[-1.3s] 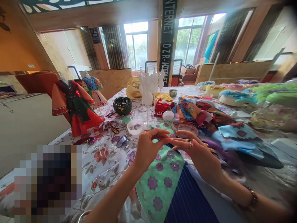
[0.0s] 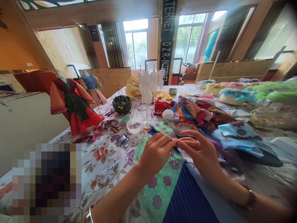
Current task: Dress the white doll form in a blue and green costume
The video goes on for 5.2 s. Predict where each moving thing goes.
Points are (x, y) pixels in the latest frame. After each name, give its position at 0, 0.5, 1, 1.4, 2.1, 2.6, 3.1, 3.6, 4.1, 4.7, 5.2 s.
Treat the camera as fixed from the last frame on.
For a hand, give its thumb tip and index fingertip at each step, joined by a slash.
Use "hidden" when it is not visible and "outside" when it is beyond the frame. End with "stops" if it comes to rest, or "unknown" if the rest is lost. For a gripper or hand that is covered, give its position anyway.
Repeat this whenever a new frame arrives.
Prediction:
small strip of double-sided tape: (175, 142) (177, 142) (178, 142) (178, 142) (178, 140) (169, 133) (167, 131) (171, 137) (169, 138) (165, 138) (164, 138)
left hand: (175, 144)/(177, 145) (179, 141)/(178, 143) (180, 143)/(182, 145) (181, 145)/(183, 148) (180, 139)/(163, 137) (170, 134)/(159, 132) (163, 130)/(164, 128) (173, 139)/(174, 135) (170, 137)/(169, 139) (164, 136)/(164, 140) (160, 133)/(160, 135)
right hand: (177, 142)/(181, 134) (180, 141)/(184, 136) (181, 142)/(189, 138) (183, 141)/(190, 136) (180, 139)/(188, 134) (183, 128)/(186, 125) (179, 134)/(178, 131) (179, 136)/(175, 133) (178, 142)/(173, 136) (180, 134)/(170, 133) (184, 136)/(174, 130)

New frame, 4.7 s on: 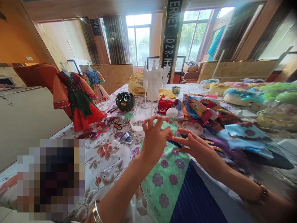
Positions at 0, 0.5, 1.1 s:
left hand: (170, 134)/(170, 138) (165, 131)/(166, 133) (166, 141)/(165, 142)
right hand: (188, 133)/(177, 131) (193, 134)/(181, 128) (188, 143)/(181, 139)

